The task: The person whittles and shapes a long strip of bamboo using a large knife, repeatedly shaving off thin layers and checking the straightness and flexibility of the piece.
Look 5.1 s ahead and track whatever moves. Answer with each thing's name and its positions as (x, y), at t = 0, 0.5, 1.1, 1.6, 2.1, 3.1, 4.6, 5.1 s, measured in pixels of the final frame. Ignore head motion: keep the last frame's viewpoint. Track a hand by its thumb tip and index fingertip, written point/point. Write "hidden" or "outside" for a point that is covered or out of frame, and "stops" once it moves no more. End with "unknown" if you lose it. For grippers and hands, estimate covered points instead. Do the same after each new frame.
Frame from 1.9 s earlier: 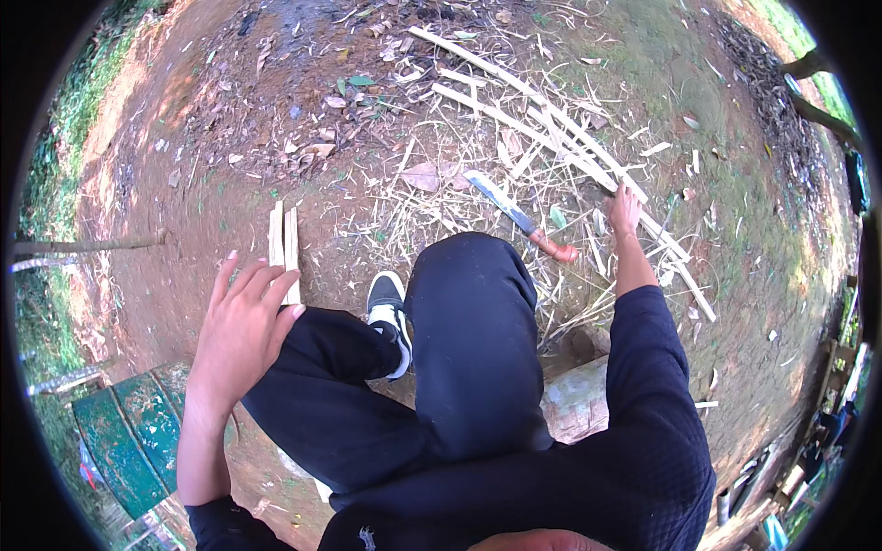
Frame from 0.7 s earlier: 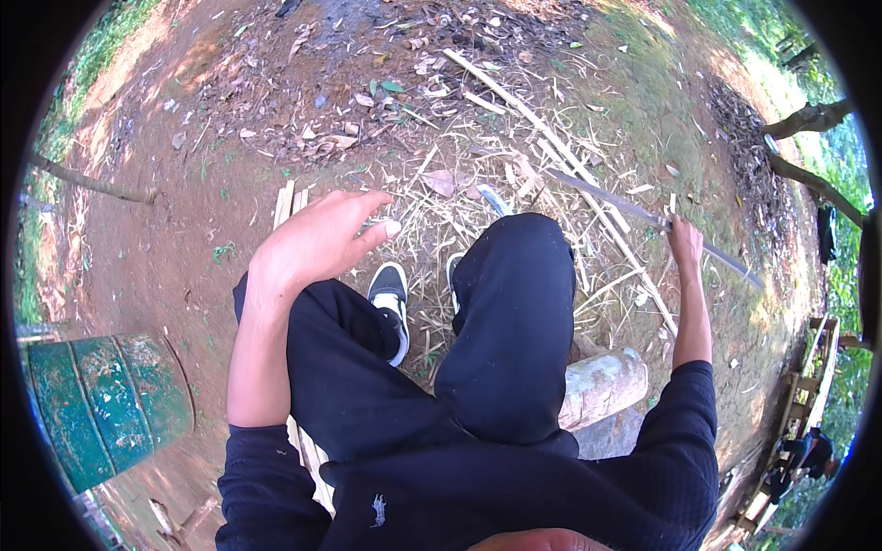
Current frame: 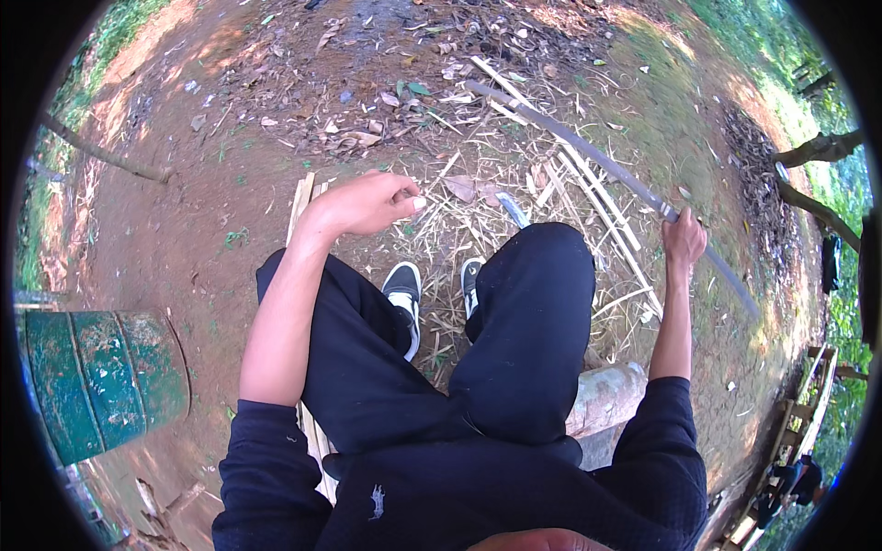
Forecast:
long bamboo strip: (627, 179) (511, 150) (362, 98) (335, 96) (363, 94) (512, 87) (433, 138) (259, 243)
large knife with wooden handle: (514, 212) (514, 212) (514, 212) (514, 212) (514, 212) (514, 212) (514, 212) (526, 230)
left hand: (420, 203)/(416, 196) (410, 167)/(387, 179) (356, 86)/(344, 85) (297, 84)/(304, 94) (314, 94)/(324, 98) (374, 104)/(391, 115) (349, 93)/(375, 97) unknown
right hand: (671, 218)/(678, 219) (585, 194)/(587, 194) (491, 196)/(493, 194) (536, 144)/(546, 133) (594, 106)/(575, 120) outside (335, 66)/(366, 102) (412, 205)/(381, 135)

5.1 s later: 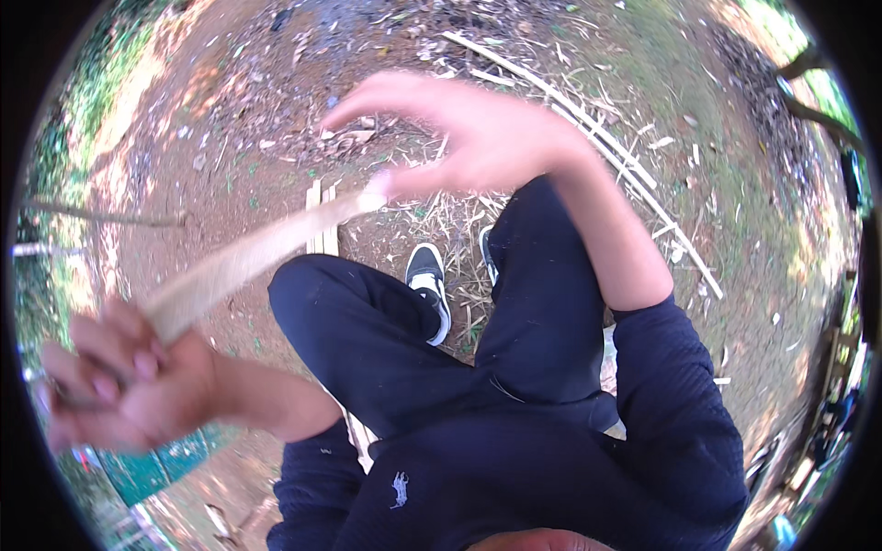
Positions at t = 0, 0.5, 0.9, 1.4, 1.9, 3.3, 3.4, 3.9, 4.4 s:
long bamboo strip: (255, 253) (342, 221) (264, 265) (203, 297) (158, 363) (204, 390) (198, 389) (214, 374) (215, 346)
large knife with wooden handle: (541, 189) (550, 196) (516, 166) (542, 159) (642, 108) (382, 222) (403, 200) (355, 235) (385, 201)
right hand: (379, 186)/(336, 131) (563, 226)/(582, 213) (569, 222)/(573, 207) (586, 183)/(591, 188) (596, 179)/(607, 179) (438, 299)/(450, 296) (454, 281)/(465, 284) (438, 294)/(447, 290) (438, 293)/(445, 284)

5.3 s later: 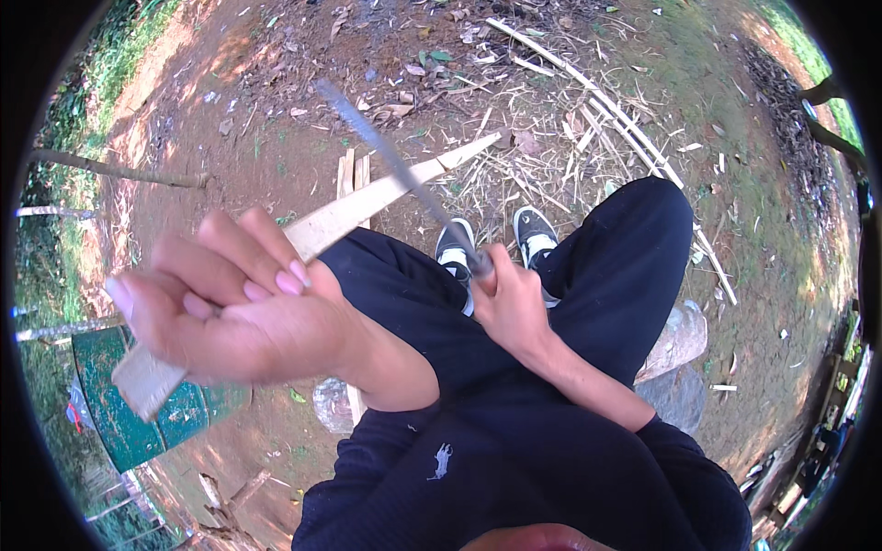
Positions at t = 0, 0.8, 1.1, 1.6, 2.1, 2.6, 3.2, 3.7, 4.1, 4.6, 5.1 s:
long bamboo strip: (351, 211) (324, 227) (331, 226) (337, 221) (336, 208) (322, 201) (297, 180) (306, 109) (366, 35) (350, 103) (332, 111)
large knife with wooden handle: (413, 186) (464, 182) (374, 195) (405, 187) (451, 176) (496, 179) (489, 158) (701, 55) (558, 154) (489, 147) (478, 152)
left hand: (114, 281)/(205, 321) (112, 294)/(194, 338) (112, 303)/(203, 346) (115, 288)/(207, 339) (108, 284)/(196, 326) (105, 258)/(190, 300) (137, 189)/(180, 176) (301, 60)/(356, 110) outside/(420, 16) (366, 65)/(386, 100) (337, 75)/(363, 105)
right hand: (478, 281)/(481, 262) (483, 271)/(490, 266) (473, 274)/(476, 254) (480, 270)/(489, 252) (498, 251)/(502, 238) (511, 230)/(516, 229) (503, 211)/(504, 214) (701, 128)/(705, 132) (569, 205)/(573, 211) (513, 194)/(518, 190) (505, 200)/(508, 194)

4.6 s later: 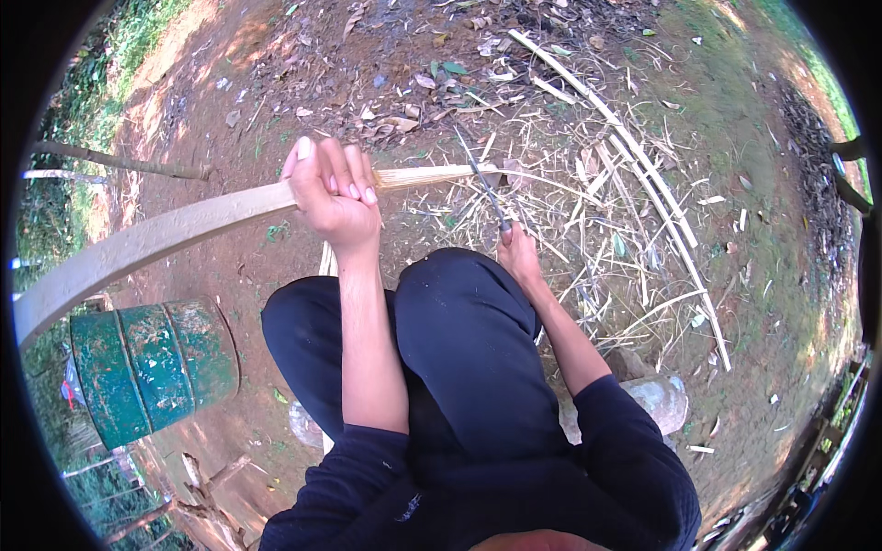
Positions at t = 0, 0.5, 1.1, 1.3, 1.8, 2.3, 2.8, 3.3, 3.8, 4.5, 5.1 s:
long bamboo strip: (283, 196) (270, 196) (279, 180) (276, 198) (268, 201) (278, 214) (269, 254) (245, 333) (248, 266) (302, 242) (331, 93)
large knife with wooden handle: (485, 186) (472, 190) (509, 194) (483, 181) (481, 194) (500, 211) (501, 209) (543, 194) (597, 218) (492, 4) outside
left hand: (299, 144)/(327, 184) (276, 149)/(306, 185) (287, 132)/(313, 173) (287, 142)/(313, 183) (259, 156)/(287, 192) (249, 167)/(284, 212) (160, 234)/(207, 285) (100, 355)/(162, 409) (154, 310)/(194, 326) (210, 284)/(245, 279) (338, 172)/(384, 190)
right hand: (505, 240)/(510, 236) (496, 246)/(500, 239) (514, 232)/(517, 228) (512, 232)/(515, 229) (507, 236)/(513, 236) (524, 258)/(529, 252) (528, 252)/(533, 245) (564, 221)/(567, 224) (585, 266)/(590, 268) (514, 182)/(588, 96) (529, 58)/(580, 20)

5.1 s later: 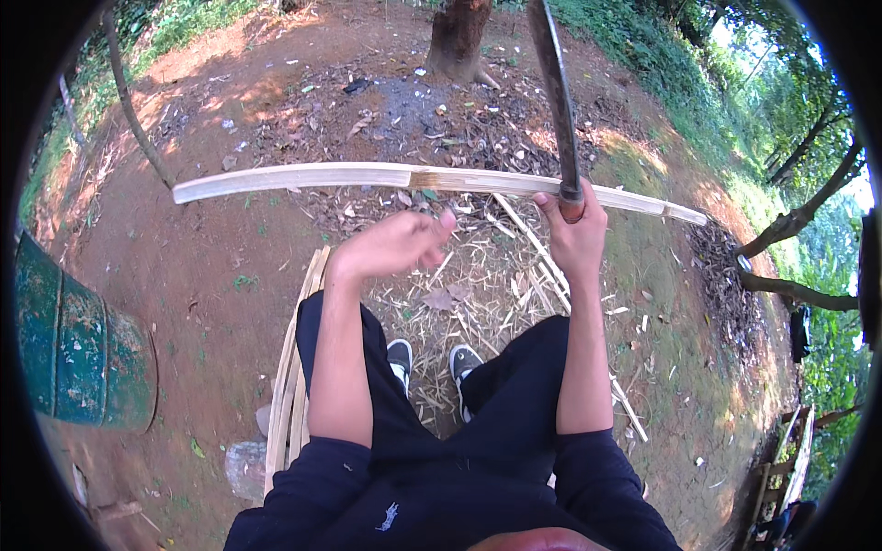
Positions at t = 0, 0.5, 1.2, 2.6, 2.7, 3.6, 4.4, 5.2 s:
long bamboo strip: (434, 178) (489, 215) (491, 229) (481, 239) (474, 260) (502, 351) (511, 353) (492, 245)
large knife with wooden handle: (560, 103) (524, 156) (468, 211) (474, 216) (450, 247) (507, 344) (504, 320) (532, 226)
left hand: (454, 214)/(443, 242) (483, 222)/(446, 229) (488, 243)/(483, 245) (493, 247)/(494, 246) (476, 277)/(470, 286) (507, 356)/(505, 359) (518, 354)/(511, 359) (494, 252)/(484, 264)
right hand: (537, 193)/(558, 180) (527, 226)/(551, 204) (514, 263)/(522, 262) (523, 271)/(531, 267) (517, 294)/(527, 290) (550, 398)/(556, 401) (548, 383)/(556, 383) (584, 278)/(593, 276)

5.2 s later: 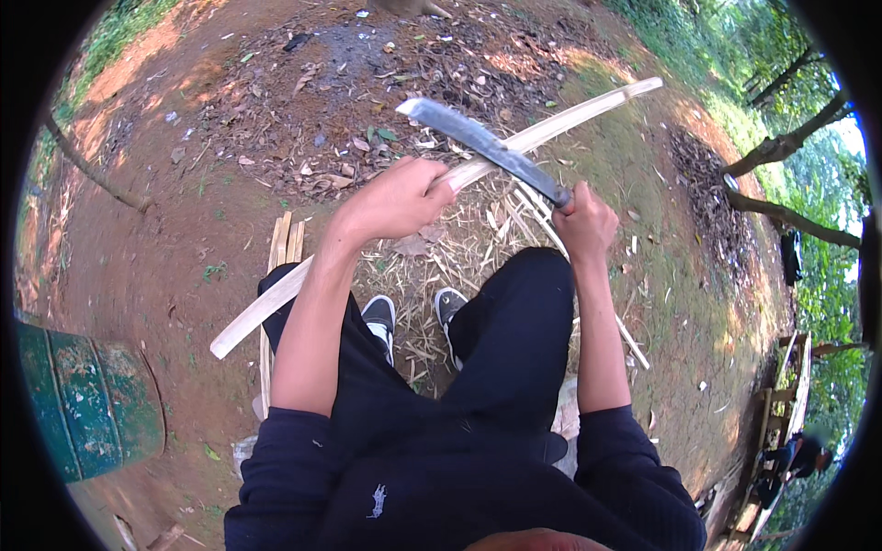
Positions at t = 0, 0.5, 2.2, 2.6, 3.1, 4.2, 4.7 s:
long bamboo strip: (448, 182) (392, 219) (382, 216) (378, 210) (364, 209) (398, 232) (388, 223)
large knife with wooden handle: (496, 152) (388, 199) (478, 141) (435, 192) (471, 151) (393, 184) (434, 173)
left hand: (452, 189)/(443, 204) (401, 207)/(390, 222) (383, 218)/(372, 231) (382, 212)/(374, 230) (370, 215)/(360, 230) (403, 234)/(392, 247) (392, 225)/(382, 240)
right hand: (565, 204)/(575, 202) (472, 213)/(478, 217) (536, 181)/(542, 191) (505, 211)/(509, 206) (528, 196)/(534, 196) (469, 222)/(476, 220) (511, 197)/(518, 200)

